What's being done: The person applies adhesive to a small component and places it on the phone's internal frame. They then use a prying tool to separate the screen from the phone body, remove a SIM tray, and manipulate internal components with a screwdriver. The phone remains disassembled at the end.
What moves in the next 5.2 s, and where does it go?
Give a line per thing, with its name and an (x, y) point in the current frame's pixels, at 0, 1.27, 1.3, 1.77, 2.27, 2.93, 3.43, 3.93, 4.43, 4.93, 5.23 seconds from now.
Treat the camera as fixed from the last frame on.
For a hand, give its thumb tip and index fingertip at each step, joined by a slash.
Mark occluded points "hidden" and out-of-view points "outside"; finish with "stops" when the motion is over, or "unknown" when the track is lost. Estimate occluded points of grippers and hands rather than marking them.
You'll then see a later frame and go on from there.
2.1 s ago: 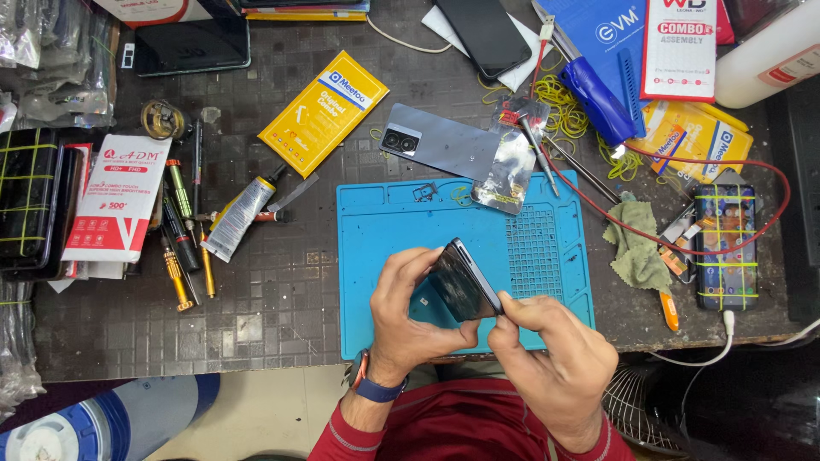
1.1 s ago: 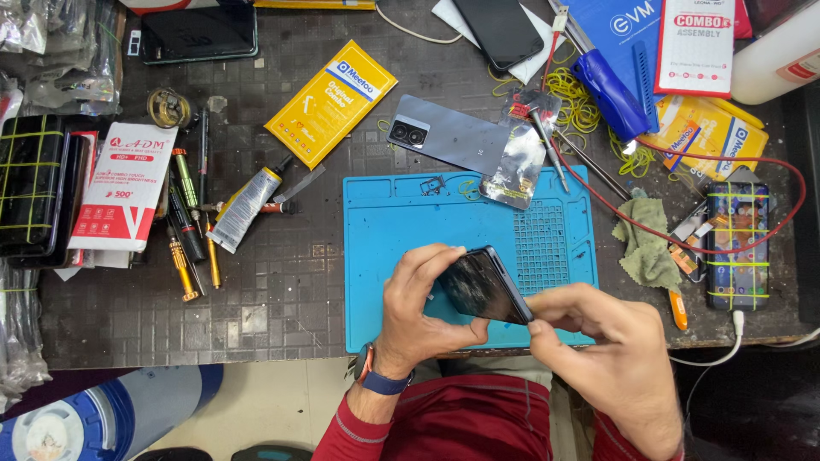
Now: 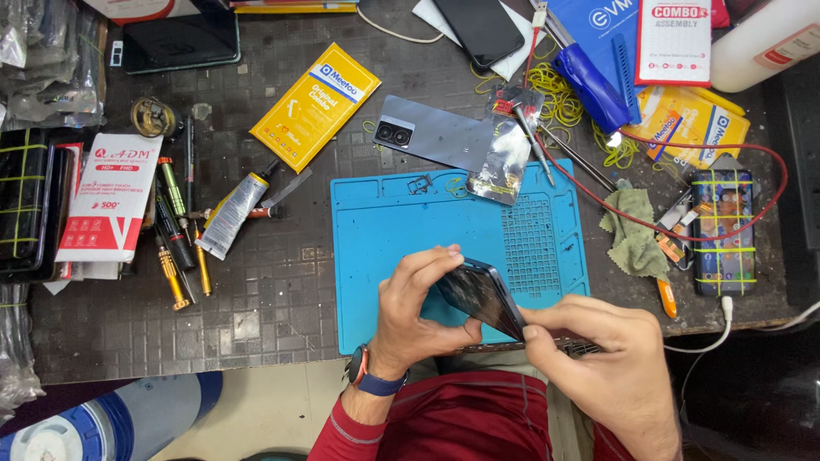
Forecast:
opened black phone with orange flex cable: (482, 297) (455, 276) (455, 275) (457, 276) (455, 275) (457, 274) (456, 273) (458, 276) (442, 271) (418, 248) (426, 244)
white charging cable: (716, 343) outside outside (765, 333) (746, 361) stops
left hand: (479, 314)/(458, 257) (463, 300)/(431, 239) (463, 301)/(431, 239) (466, 299)/(432, 238) (469, 301)/(434, 239) (467, 300)/(433, 238) (468, 302)/(435, 241) (467, 304)/(434, 240) (459, 310)/(422, 236) (447, 287)/(403, 223) (463, 289)/(415, 227)
right hand: (535, 332)/(526, 311) (722, 301)/(737, 306) (724, 301)/(736, 307) (719, 302)/(728, 310) (684, 282)/(767, 260) outside unknown

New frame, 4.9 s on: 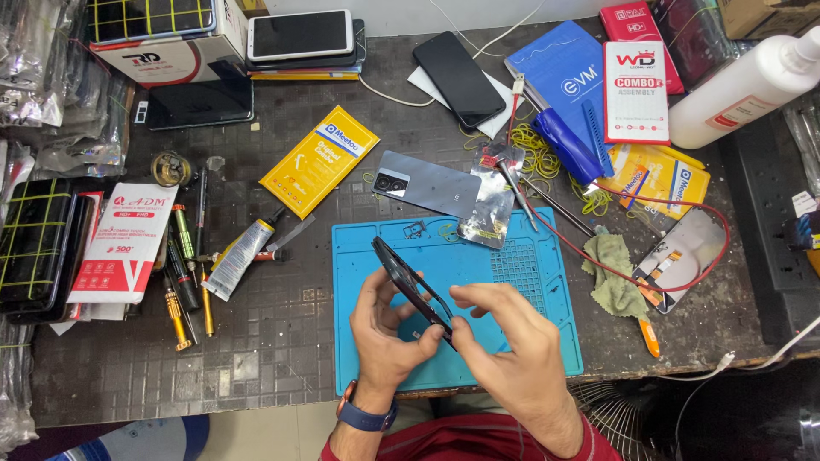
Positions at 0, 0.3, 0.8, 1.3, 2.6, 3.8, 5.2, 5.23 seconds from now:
opened black phone with orange flex cable: (413, 288) (420, 284) (426, 291) (429, 298) (447, 316) (445, 321) (404, 368) (404, 368)
left hand: (441, 325)/(399, 267) (455, 326)/(409, 270) (458, 330)/(411, 272) (461, 332)/(412, 274) (463, 341)/(423, 285) (457, 364)/(431, 287) (361, 398)/(437, 333) (361, 397)/(437, 333)
right hand: (456, 323)/(459, 290) (448, 322)/(446, 295) (451, 322)/(455, 306) (455, 326)/(463, 306) (492, 345)/(490, 315) (477, 366)/(478, 328) (470, 359)/(466, 347) (469, 359)/(466, 347)

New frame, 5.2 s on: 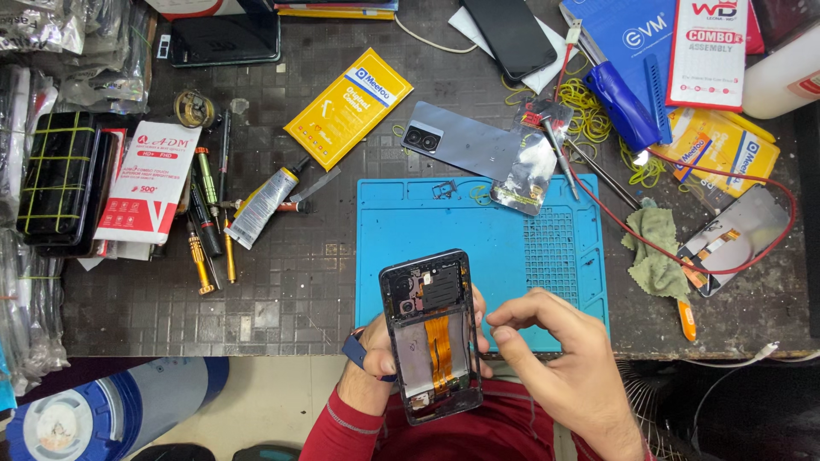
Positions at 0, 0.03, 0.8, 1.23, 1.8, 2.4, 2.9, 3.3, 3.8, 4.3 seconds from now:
opened black phone with orange flex cable: (432, 336) (432, 336) (439, 322) (444, 281) (450, 303) (454, 305) (454, 306) (455, 310) (451, 315) (448, 318)
silver precision screwdriver: (561, 159) (561, 159) (561, 159) (561, 159) (550, 143) (621, 130) (529, 220) (504, 237) (484, 261) (469, 259)
left hand: (387, 362)/(469, 302) (387, 361)/(469, 301) (397, 342)/(478, 286) (415, 300)/(471, 232) (409, 240)/(480, 248) (423, 241)/(488, 255) (424, 240)/(489, 250) (427, 245)/(475, 250) (428, 248)/(475, 258) (429, 248)/(483, 239)
right hand: (502, 332)/(499, 319) (501, 332)/(498, 319) (499, 330)/(497, 317) (583, 221)/(591, 207) (550, 162)/(563, 151) (603, 140)/(619, 140) (502, 243)/(581, 188) (474, 250)/(549, 211) (460, 258)/(518, 261) (450, 266)/(487, 253)

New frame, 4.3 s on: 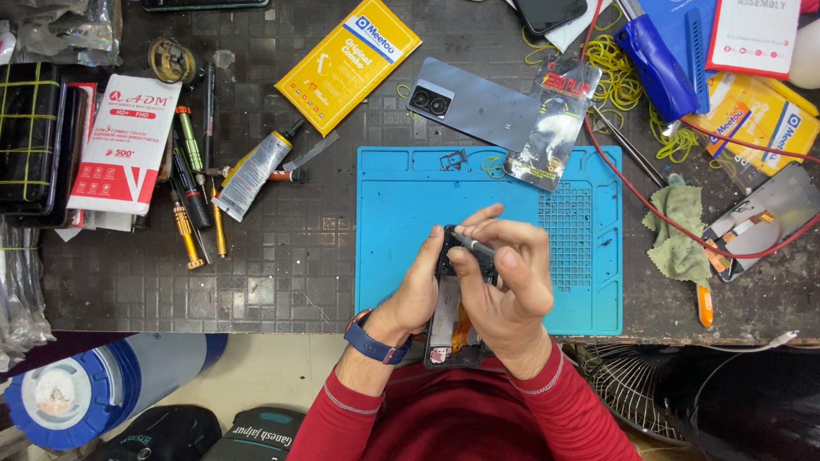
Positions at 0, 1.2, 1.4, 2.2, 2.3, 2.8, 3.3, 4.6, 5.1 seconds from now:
silver precision screwdriver: (478, 247) (491, 233) (495, 231) (497, 233) (497, 231) (497, 237) (486, 236) (490, 233) (571, 218)
left hand: (431, 227)/(490, 217) (433, 225)/(486, 236) (435, 223)/(486, 234) (434, 225)/(486, 223) (435, 224)/(491, 228) (434, 226)/(486, 233) (431, 222)/(494, 254) (429, 227)/(491, 238) (431, 221)/(496, 224)
right hand: (455, 249)/(500, 243) (469, 243)/(518, 219) (469, 233)/(534, 214) (468, 239)/(531, 221) (471, 233)/(538, 215) (471, 238)/(536, 223) (471, 241)/(524, 220) (472, 241)/(534, 214) (534, 230)/(611, 192)

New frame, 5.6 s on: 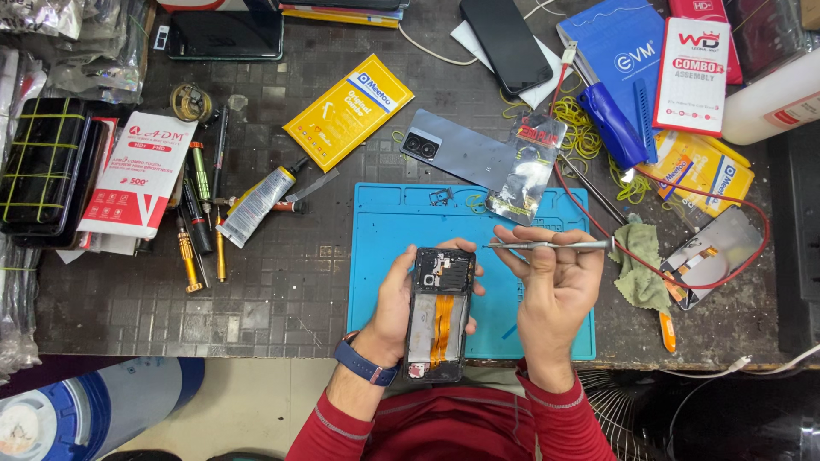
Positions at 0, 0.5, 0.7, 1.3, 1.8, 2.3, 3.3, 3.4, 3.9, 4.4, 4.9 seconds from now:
opened black phone with orange flex cable: (439, 315) (432, 330) (433, 332) (429, 330) (435, 331) (435, 330) (435, 327) (435, 326) (449, 316) (452, 303) (450, 304)
silver precision screwdriver: (551, 246) (514, 246) (507, 247) (516, 264) (493, 277) (477, 277) (492, 272) (500, 269) (527, 261) (497, 246) (493, 253)
left hand: (411, 243)/(468, 249) (441, 252)/(458, 264) (443, 255)/(459, 264) (404, 234)/(434, 258) (415, 239)/(439, 253) (416, 238)/(440, 253) (415, 238)/(442, 248) (414, 239)/(444, 250) (419, 222)/(460, 235) (434, 210)/(468, 227) (436, 211)/(467, 228)
right hand: (541, 246)/(553, 236) (502, 247)/(514, 238) (492, 248)/(505, 238) (488, 267)/(527, 246) (469, 279)/(534, 253) (459, 279)/(508, 255) (477, 278)/(537, 244) (486, 275)/(551, 241) (505, 266)/(587, 234) (474, 255)/(542, 219) (472, 256)/(534, 227)

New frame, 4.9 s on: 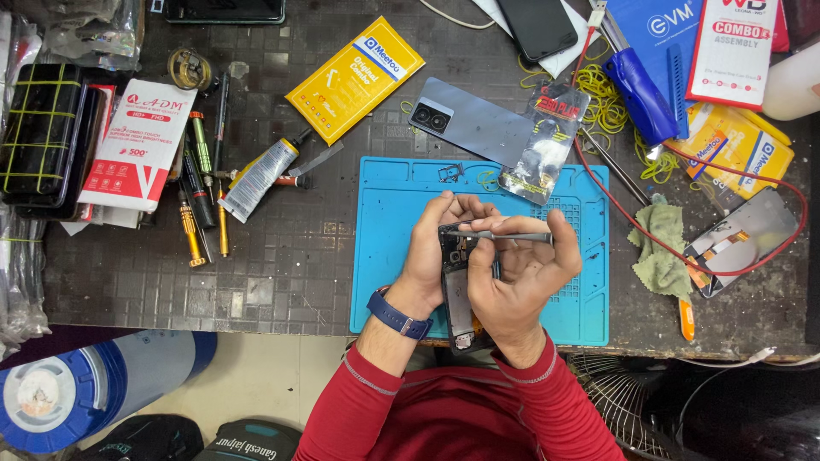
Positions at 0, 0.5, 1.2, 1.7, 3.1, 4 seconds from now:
silver precision screwdriver: (505, 237) (475, 239) (472, 240) (477, 236) (493, 232) (485, 232)
right hand: (482, 240)/(551, 210) (462, 243)/(498, 217) (464, 246)/(497, 219) (467, 241)/(500, 215) (466, 235)/(518, 213) (482, 238)/(522, 205)

